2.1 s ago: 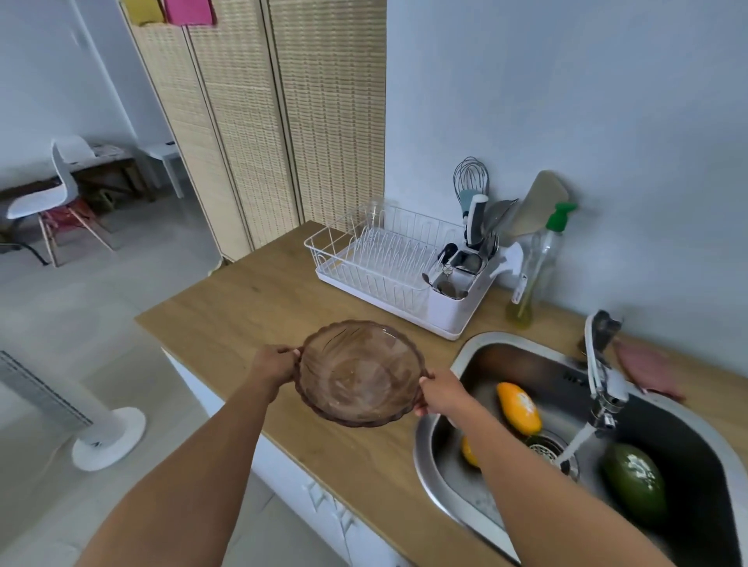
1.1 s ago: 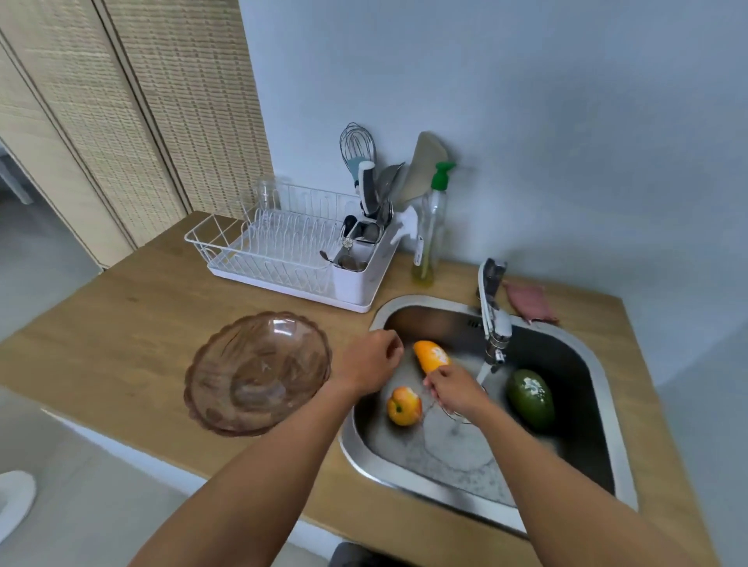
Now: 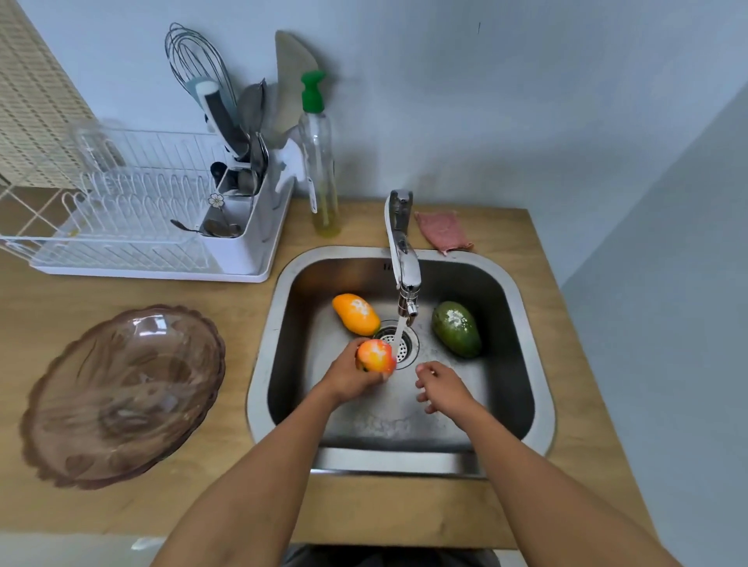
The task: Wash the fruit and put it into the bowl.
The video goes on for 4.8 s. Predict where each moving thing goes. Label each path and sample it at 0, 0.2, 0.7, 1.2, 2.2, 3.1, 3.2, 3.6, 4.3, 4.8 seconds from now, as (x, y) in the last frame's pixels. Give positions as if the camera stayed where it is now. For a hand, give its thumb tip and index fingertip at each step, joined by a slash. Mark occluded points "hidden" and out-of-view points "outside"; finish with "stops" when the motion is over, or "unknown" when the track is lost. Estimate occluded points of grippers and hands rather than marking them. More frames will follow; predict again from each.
round red-yellow fruit: (375, 358) (397, 354) (388, 343) (400, 338) (394, 344) (396, 344) (396, 344) (393, 345) (387, 339) (382, 343)
left hand: (391, 379)/(372, 343) (408, 376)/(390, 341) (392, 337)/(386, 330) (377, 322)/(394, 346) (396, 325)/(400, 332) (380, 323)/(393, 334) (379, 322)/(392, 335) (377, 320)/(389, 334) (383, 315)/(386, 320) (360, 327)/(371, 347)
right hand: (421, 369)/(415, 373) (424, 344)/(420, 342) (409, 329)/(401, 327) (411, 319)/(404, 322) (403, 329)/(398, 317) (411, 324)/(398, 332) (412, 323)/(400, 334) (405, 326)/(394, 329) (405, 318)/(395, 331) (401, 329)/(391, 333)

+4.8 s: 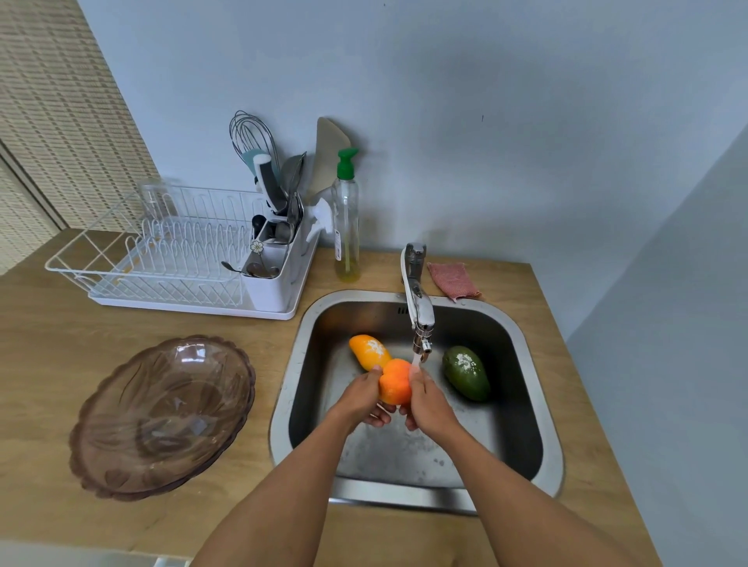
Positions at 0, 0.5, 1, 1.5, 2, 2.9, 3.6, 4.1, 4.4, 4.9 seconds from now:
round red-yellow fruit: (396, 381) (411, 382) (417, 382) (396, 380) (348, 365) (330, 326) (332, 319) (322, 318) (319, 335) (276, 369)
yellow-orange mango: (370, 352) (370, 352) (370, 352) (370, 352) (370, 352) (370, 350) (367, 352) (358, 346) (357, 361) (359, 386)
left hand: (376, 364)/(385, 385) (396, 358)/(404, 373) (399, 368)/(411, 384) (384, 368)/(390, 375) (362, 380)/(341, 353) (352, 347)/(324, 313) (349, 339)/(325, 308) (340, 331)/(317, 311) (339, 354)/(314, 321) (305, 376)/(277, 340)
right hand: (414, 367)/(404, 372) (411, 370)/(413, 371) (439, 370)/(418, 391) (415, 366)/(389, 399) (381, 381)/(373, 388) (361, 363)/(371, 358) (353, 370)/(389, 361) (340, 356)/(370, 347) (338, 373)/(365, 360) (351, 398)/(379, 384)

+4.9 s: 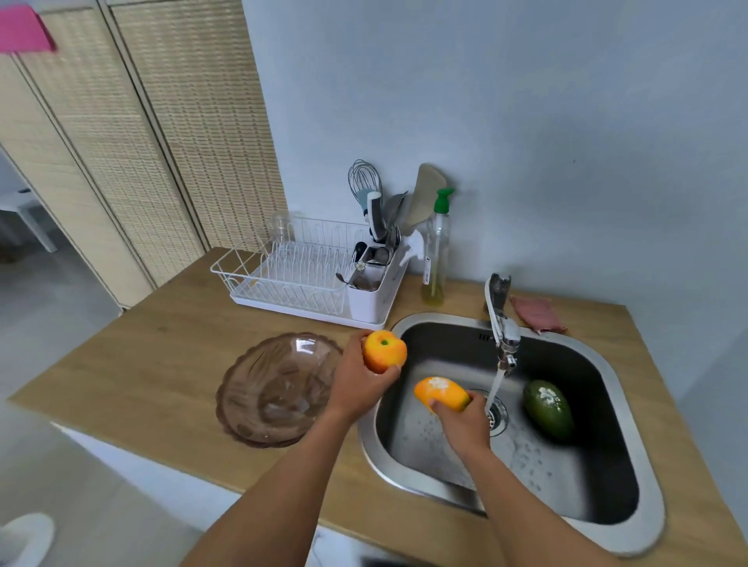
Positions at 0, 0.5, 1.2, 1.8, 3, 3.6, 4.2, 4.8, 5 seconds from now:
round red-yellow fruit: (385, 351) (300, 374) (306, 385) (300, 399) stops
yellow-orange mango: (442, 394) (420, 394) (437, 397) (447, 403) (485, 401) (481, 398) (494, 404) (486, 406) (486, 404)
left hand: (399, 371)/(377, 338) (323, 390)/(287, 360) (327, 386)/(286, 362) (394, 395)/(388, 366) (481, 394)/(471, 402) (476, 383)/(468, 391) (478, 384)/(476, 394) stops
right hand: (434, 403)/(460, 396) (412, 408)/(442, 399) (428, 408)/(458, 395) (440, 407)/(466, 401) (472, 413)/(498, 414) (492, 403)/(487, 400) (510, 396)/(500, 402) (504, 398)/(496, 409) (502, 394)/(497, 402)

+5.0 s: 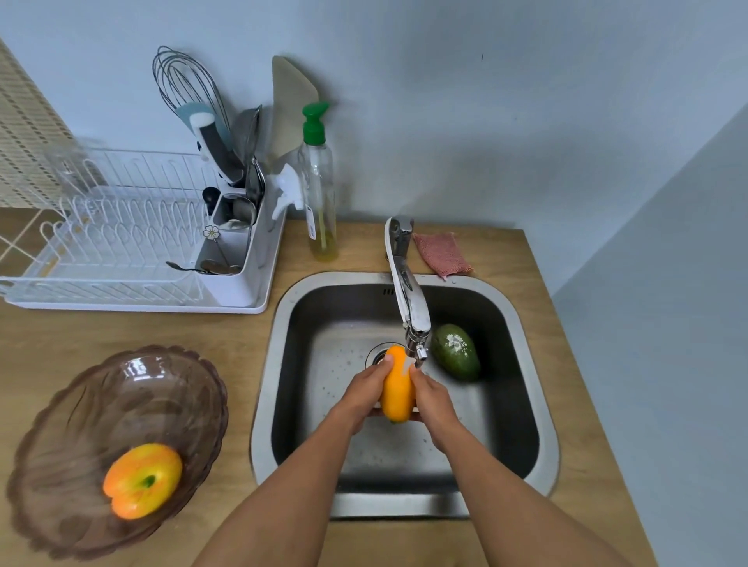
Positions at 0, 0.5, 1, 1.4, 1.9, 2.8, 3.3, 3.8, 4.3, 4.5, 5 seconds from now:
yellow-orange mango: (397, 383) (406, 388) (394, 377) (395, 380) (399, 379) (398, 381) (401, 379) (401, 378) (401, 394) (398, 395) (353, 363)
left hand: (391, 356)/(389, 365) (388, 364)/(391, 369) (378, 350)/(377, 362) (379, 352)/(376, 365) (386, 356)/(386, 367) (392, 360)/(386, 369) (393, 366)/(388, 373) (390, 358)/(386, 368) (396, 369)/(385, 369) (391, 367)/(379, 370) (356, 351)/(338, 344)
right hand: (413, 366)/(408, 372) (425, 369)/(418, 378) (393, 372)/(403, 368) (399, 386)/(399, 380) (399, 374)/(401, 375) (403, 369)/(401, 378) (420, 367)/(411, 372) (422, 370)/(407, 377) (419, 377)/(410, 380) (414, 382)/(409, 385) (367, 366)/(358, 372)

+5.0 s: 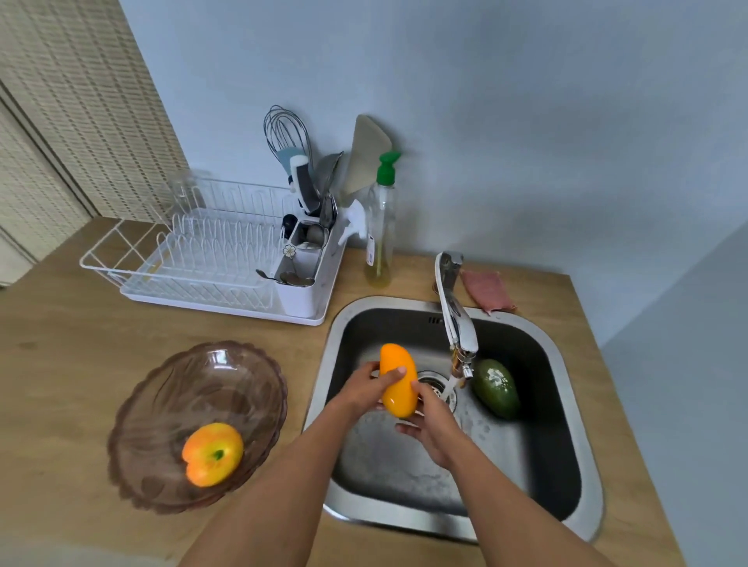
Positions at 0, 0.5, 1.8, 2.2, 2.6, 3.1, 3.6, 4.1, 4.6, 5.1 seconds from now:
brown glass bowl: (198, 426) (198, 426) (198, 426) (198, 426) (198, 426) (212, 418) (238, 400) (227, 404) stops
yellow-orange mango: (397, 380) (383, 383) (365, 350) (314, 332) (202, 383) (213, 382) (248, 369) (248, 363) stops
left hand: (402, 367)/(383, 362) (385, 362)/(376, 371) (366, 351)/(351, 343) (301, 331)/(302, 331) (196, 385)/(187, 391) (208, 395)/(187, 384) (230, 369)/(213, 348) (346, 361)/(342, 363) (422, 408)/(420, 407) (467, 419)/(461, 429)
right hand: (411, 383)/(401, 389) (401, 380)/(400, 385) (384, 346)/(384, 345) (343, 344)/(339, 350) (270, 368)/(273, 367) (278, 368)/(276, 371) (305, 358)/(306, 367) (368, 385)/(364, 401) (471, 425)/(465, 438) (507, 406)/(502, 412)

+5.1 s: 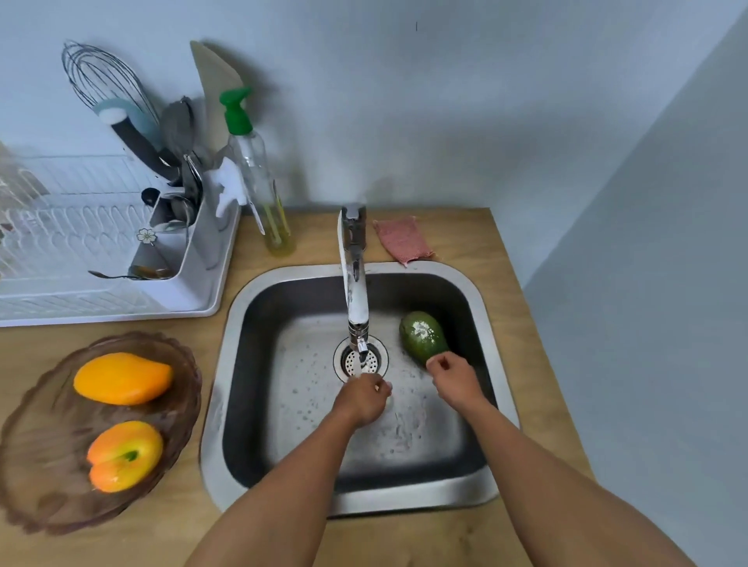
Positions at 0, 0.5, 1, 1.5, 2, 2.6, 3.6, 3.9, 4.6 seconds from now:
green avocado: (423, 338) (422, 337) (414, 345) (407, 369) (364, 383) (352, 384) (354, 380) (357, 375) (371, 374)
left hand: (391, 382)/(389, 392) (404, 351)/(393, 348) (401, 350)/(393, 346) (402, 380)/(390, 368) (352, 393)/(345, 378) (341, 366)/(345, 374) (326, 359)/(341, 369) (336, 361)/(343, 365) (345, 372)/(346, 364)
right hand: (430, 361)/(427, 368) (430, 350)/(449, 327) (422, 346)/(431, 338) (418, 359)/(422, 355) (378, 373)/(380, 358) (346, 377)/(370, 364) (343, 390)/(359, 357) (358, 363)/(363, 361) (380, 359)/(353, 365)

